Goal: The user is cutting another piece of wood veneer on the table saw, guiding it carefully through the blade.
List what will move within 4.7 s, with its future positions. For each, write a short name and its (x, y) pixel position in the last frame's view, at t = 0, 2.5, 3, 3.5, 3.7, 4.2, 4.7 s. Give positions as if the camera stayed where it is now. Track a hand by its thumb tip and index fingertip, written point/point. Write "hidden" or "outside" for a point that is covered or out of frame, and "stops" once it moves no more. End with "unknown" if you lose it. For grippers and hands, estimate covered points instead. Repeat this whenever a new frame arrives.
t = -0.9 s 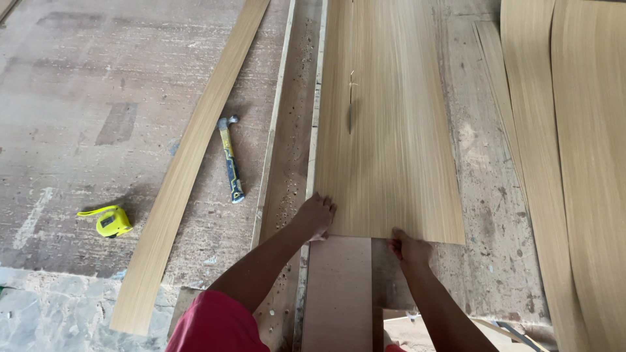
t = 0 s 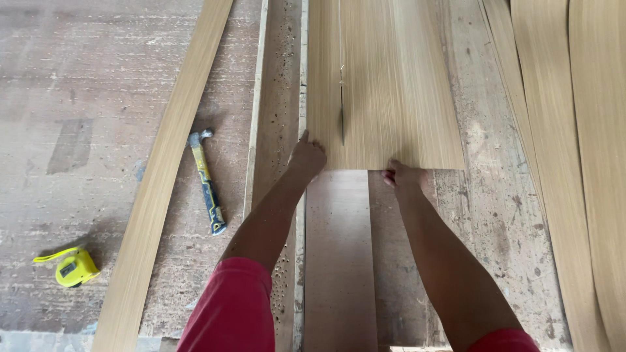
wide wood veneer sheet: (383, 64) hidden hidden outside outside outside outside
narrow wood veneer strip: hidden (27, 329) outside stops
left hand: (314, 174)/(320, 157) outside outside outside outside outside outside

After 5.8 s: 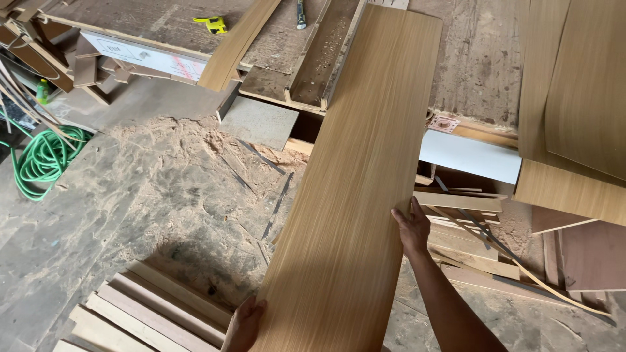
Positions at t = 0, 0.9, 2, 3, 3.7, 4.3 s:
wide wood veneer sheet: (360, 186) (367, 152) (390, 64) (403, 15) (405, 2) outside
left hand: (265, 307)/(256, 320) (280, 258)/(272, 271) (319, 157)/(318, 165) (345, 136)/(361, 98) (354, 128)/(364, 90) (355, 110)/(366, 80)
right hand: (394, 214)/(415, 203) (402, 172)/(422, 163) (415, 87)/(434, 85) (427, 31)/(444, 34) (430, 47)/(439, 53) (418, 84)/(436, 80)

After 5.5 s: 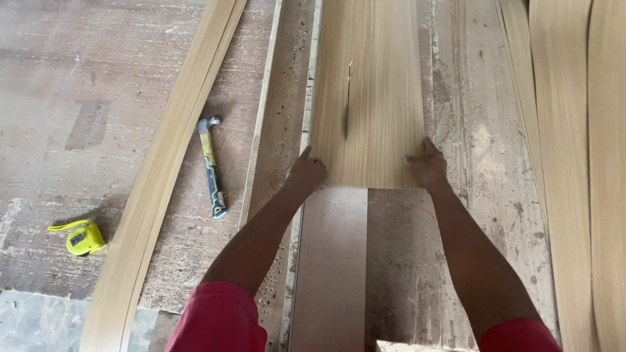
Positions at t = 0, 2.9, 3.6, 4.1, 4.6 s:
wide wood veneer sheet: (372, 73) hidden outside outside outside
narrow wood veneer strip: hidden (168, 176) (138, 213) stops
left hand: (320, 190)/(321, 176) outside outside outside outside

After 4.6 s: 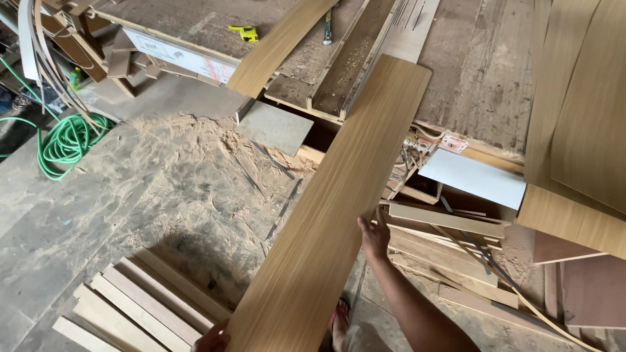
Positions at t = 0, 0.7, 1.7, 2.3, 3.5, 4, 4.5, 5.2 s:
wide wood veneer sheet: (331, 200) (346, 179) (366, 136) (377, 110) (390, 79) (410, 36) (416, 16) outside
left hand: (231, 336)/(232, 324) (256, 316)/(256, 302) (296, 227)/(297, 227) (316, 183)/(320, 187) (335, 157)/(329, 155) (347, 146)/(369, 117) (360, 106)/(375, 90) (384, 49)/(388, 46)
right hand: (360, 222)/(382, 211) (373, 201)/(392, 190) (395, 137)/(410, 130) (405, 105)/(419, 98) (392, 167)/(403, 162) (406, 128)/(415, 125) (416, 99)/(426, 99) (430, 51)/(439, 48)

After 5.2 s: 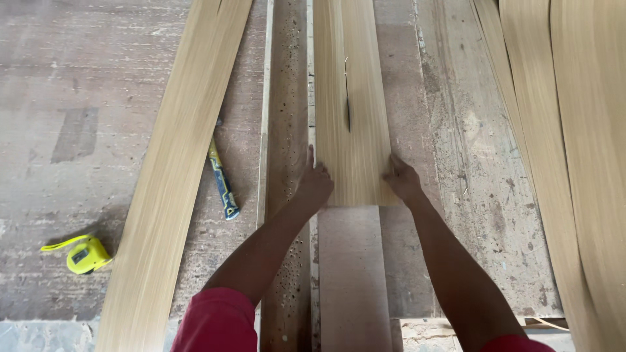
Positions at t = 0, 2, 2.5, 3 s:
narrow wood veneer strip: hidden outside (179, 5) (189, 191)
left hand: (321, 204)/(322, 188) (300, 10)/outside (39, 80)/(47, 56) outside/(137, 336)

